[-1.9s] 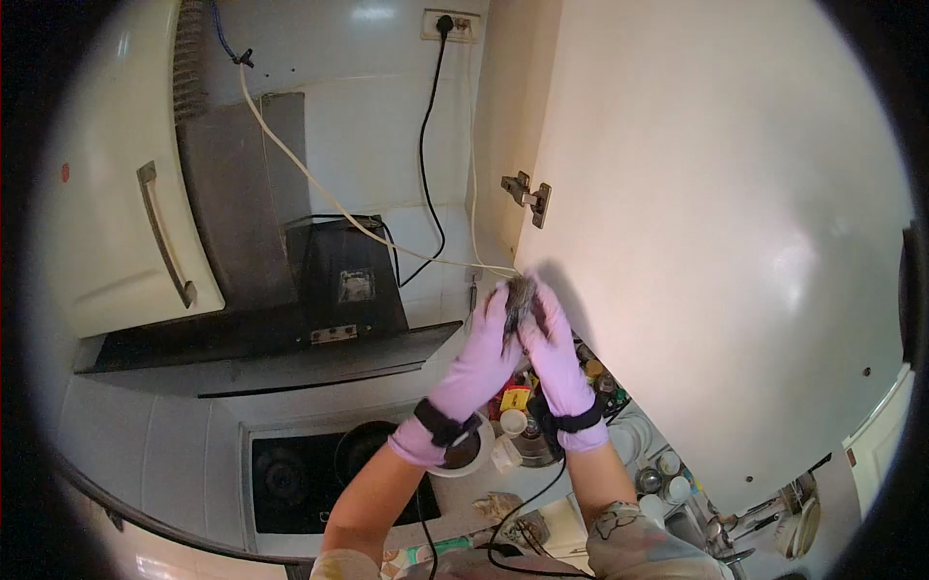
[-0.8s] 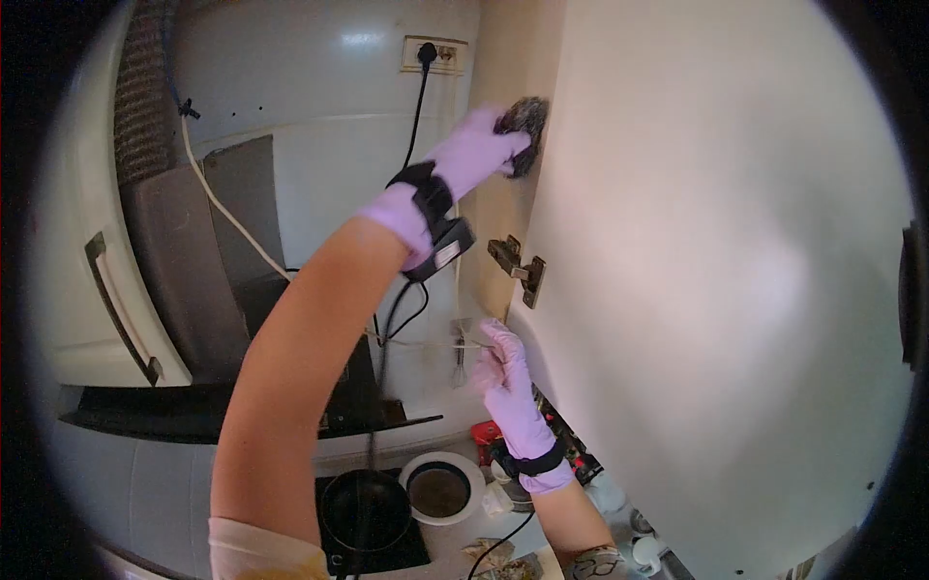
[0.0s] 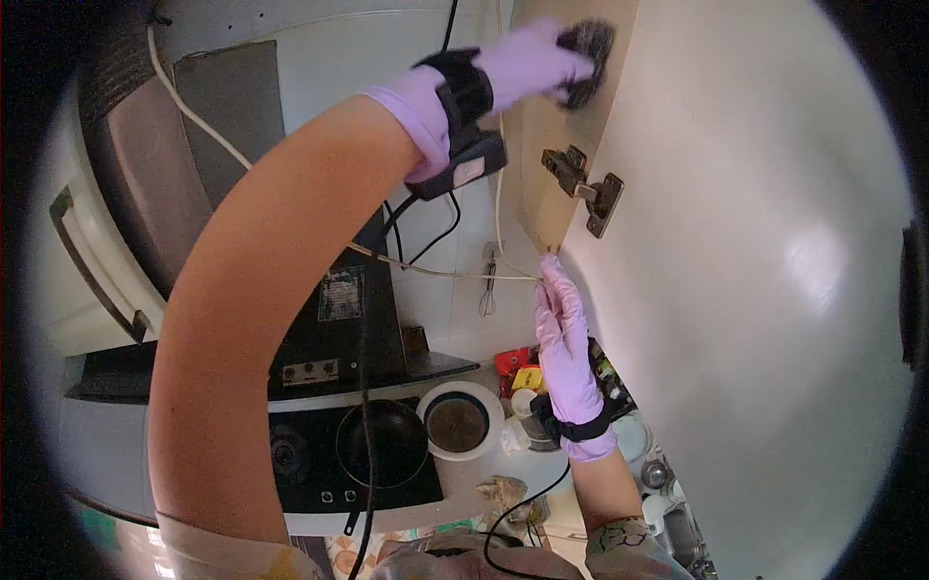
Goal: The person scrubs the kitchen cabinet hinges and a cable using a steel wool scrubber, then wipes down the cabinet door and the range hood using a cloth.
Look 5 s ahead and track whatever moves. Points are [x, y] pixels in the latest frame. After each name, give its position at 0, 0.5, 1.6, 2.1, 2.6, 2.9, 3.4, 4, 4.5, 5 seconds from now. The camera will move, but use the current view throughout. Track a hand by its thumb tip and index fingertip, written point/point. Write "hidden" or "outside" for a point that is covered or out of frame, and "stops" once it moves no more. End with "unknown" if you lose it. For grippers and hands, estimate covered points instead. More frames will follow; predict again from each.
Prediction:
steel wool scrubber: [586, 59] [564, 119] [550, 107] [585, 67] [561, 90] [527, 90] outside outside outside [578, 1]
left hand: [592, 77]/[578, 68] [570, 120]/[568, 112] [545, 118]/[533, 96] [581, 82]/[564, 58] [557, 109]/[551, 86] [537, 106]/[528, 94] [504, 119]/[489, 92] [505, 127]/[497, 102] [509, 112]/[500, 94] [518, 113]/[514, 98]
right hand: [542, 313]/[548, 267] [543, 310]/[545, 263] [539, 323]/[543, 265] [536, 316]/[537, 263] [570, 181]/[582, 112] [546, 105]/[544, 72] outside outside outside outside

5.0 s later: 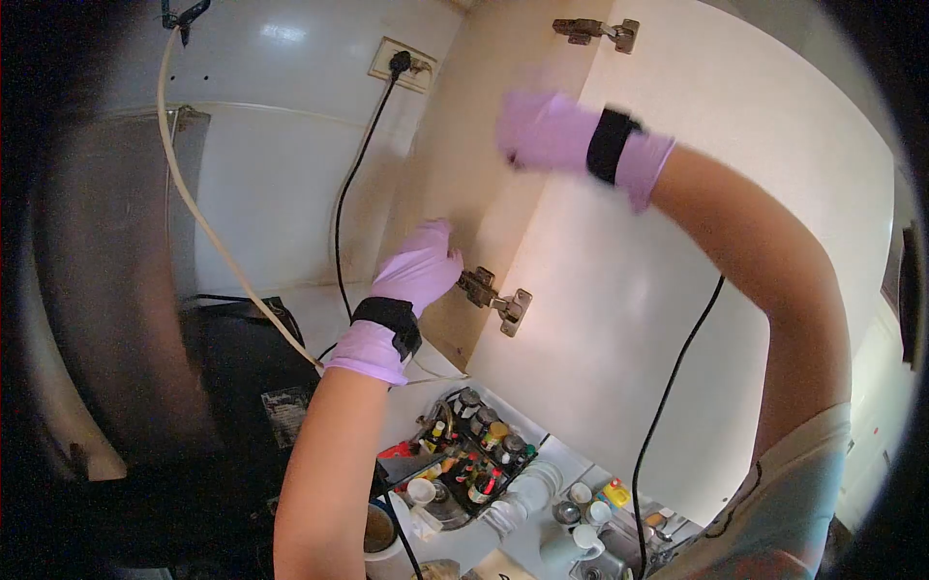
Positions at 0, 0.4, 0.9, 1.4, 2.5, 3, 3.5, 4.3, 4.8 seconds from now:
steel wool scrubber: [512, 154] [542, 94] [552, 92] [536, 96] [569, 52] [571, 50] [576, 55] [562, 54] [553, 53]
left hand: [451, 247]/[443, 232] [465, 257]/[466, 243] [475, 275]/[479, 267] [472, 281]/[475, 277] stops
right hand: [520, 146]/[521, 140] [550, 89]/[547, 83] [567, 92]/[567, 86] [561, 96]/[559, 95] [572, 43]/[565, 32] [582, 46]/[574, 37] [576, 43]/[566, 37] [540, 38]/[536, 36] [557, 39]/[553, 35]

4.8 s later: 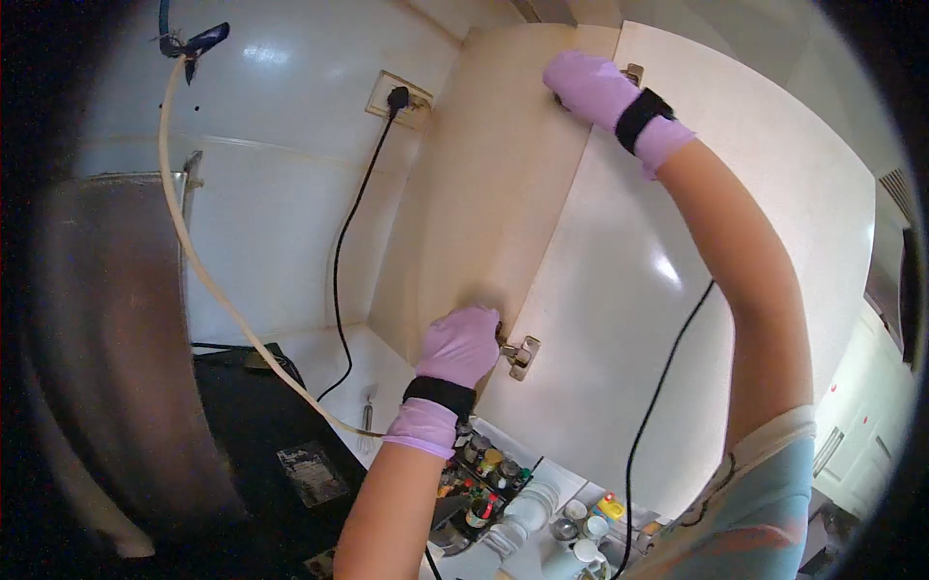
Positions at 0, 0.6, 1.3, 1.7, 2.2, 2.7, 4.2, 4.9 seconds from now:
steel wool scrubber: [560, 99] [598, 52] [595, 48] [599, 48] [589, 39] [593, 65] [544, 72] [566, 54]
right hand: [565, 84]/[560, 80] [615, 40]/[598, 32] [600, 42]/[599, 45] [612, 39]/[600, 39] [601, 30]/[591, 26] [600, 69]/[591, 67] [550, 58]/[553, 56] [576, 52]/[573, 47]

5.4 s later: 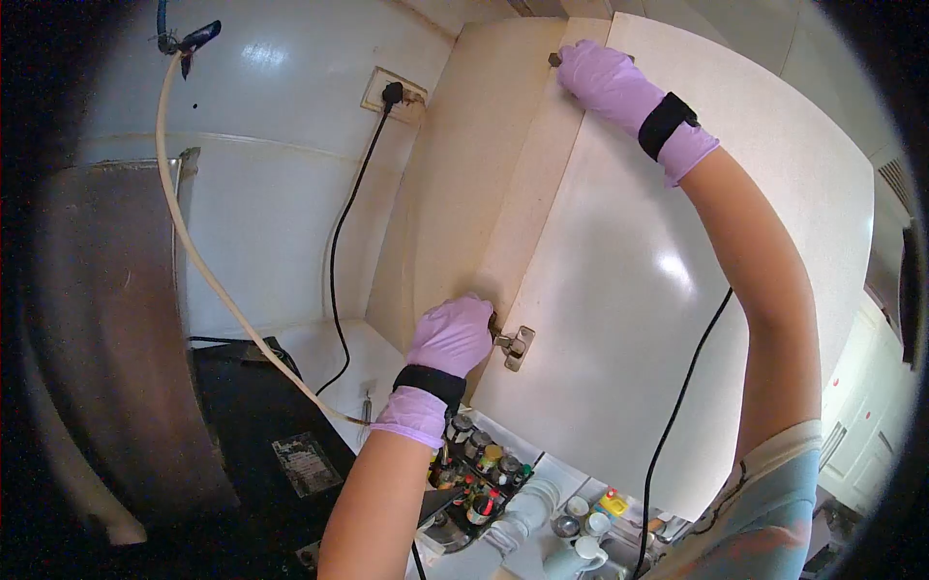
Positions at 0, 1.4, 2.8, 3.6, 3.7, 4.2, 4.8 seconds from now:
steel wool scrubber: [572, 84] [520, 260] [546, 218] [506, 267] [480, 325] [465, 323] [476, 297]
left hand: [479, 322]/[481, 316] [466, 373]/[452, 365] [483, 358]/[471, 352] [446, 382]/[431, 380] [445, 386]/[432, 383] [452, 400]/[436, 389] [491, 314]/[460, 273]
right hand: [578, 79]/[576, 71] [526, 231]/[524, 221] [558, 214]/[559, 204] [513, 250]/[515, 242] [491, 303]/[493, 295] [467, 305]/[467, 302] [487, 291]/[478, 284]

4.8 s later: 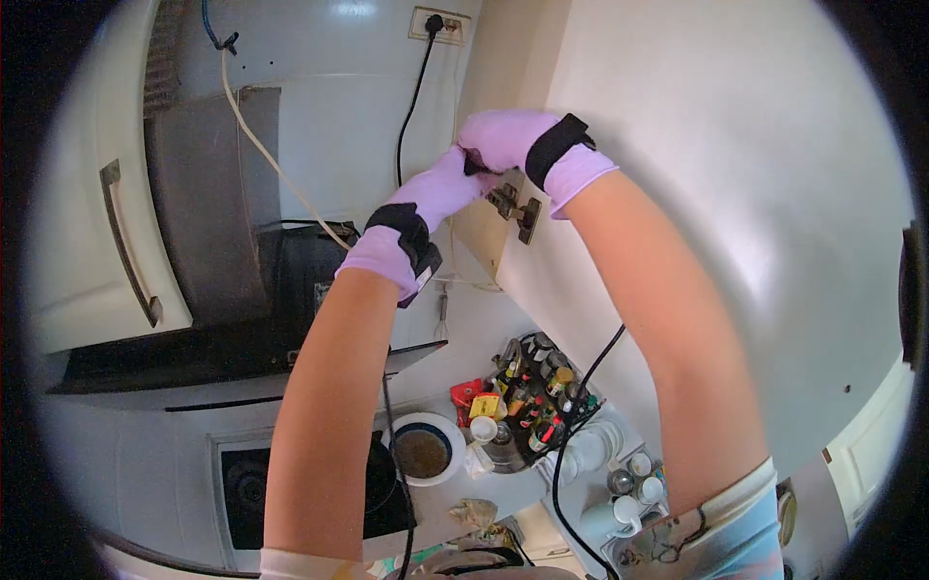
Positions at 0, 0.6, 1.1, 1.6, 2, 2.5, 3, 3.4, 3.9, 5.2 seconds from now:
steel wool scrubber: [473, 162] [473, 153] [512, 167] [518, 179] [515, 176] [510, 179] [508, 183] [501, 174] [502, 176] [535, 208]
left hand: [485, 176]/[465, 145] [483, 156]/[467, 157] [511, 166]/[496, 148] [516, 182]/[516, 163] [518, 186]/[515, 169] [507, 182]/[500, 166] [504, 185]/[498, 167] [500, 181]/[494, 162] [497, 182]/[493, 164] [514, 197]/[530, 188]
right hand: [478, 155]/[477, 152] [502, 157]/[497, 144] [492, 294]/[483, 249] [479, 308]/[469, 278] [487, 313]/[474, 290] [496, 311]/[482, 293] [505, 314]/[492, 296] [507, 316]/[494, 297] [508, 319]/[495, 303] [502, 325]/[486, 310]

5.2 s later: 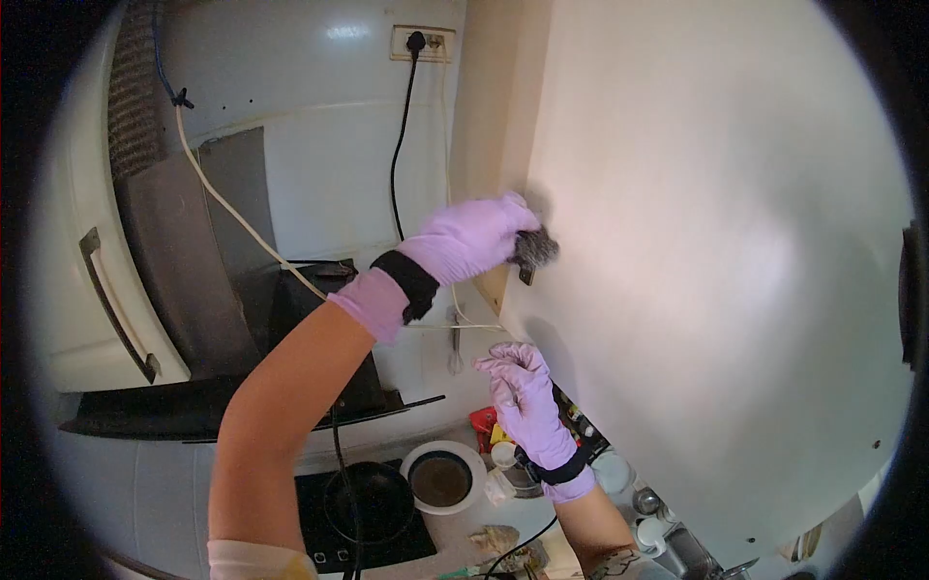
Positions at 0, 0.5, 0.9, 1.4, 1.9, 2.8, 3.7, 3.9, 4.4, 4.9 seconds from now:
steel wool scrubber: [534, 246] [554, 254] [516, 219] [516, 217] [508, 210] [488, 192] [487, 267] [483, 259] stops
left hand: [509, 236]/[528, 224] [529, 236]/[548, 229] [491, 215]/[503, 195] [503, 228]/[504, 200] [496, 218]/[492, 194] [483, 205]/[474, 187] [481, 247]/[470, 243] [480, 241]/[468, 240] [475, 233]/[471, 234] [476, 233]/[465, 232]
right hand: [503, 378]/[484, 365] [502, 380]/[483, 366] [518, 381]/[499, 369] [501, 406]/[484, 396] [516, 399]/[502, 390] [503, 380]/[492, 374] [509, 393]/[496, 387] [516, 394]/[504, 392] stops

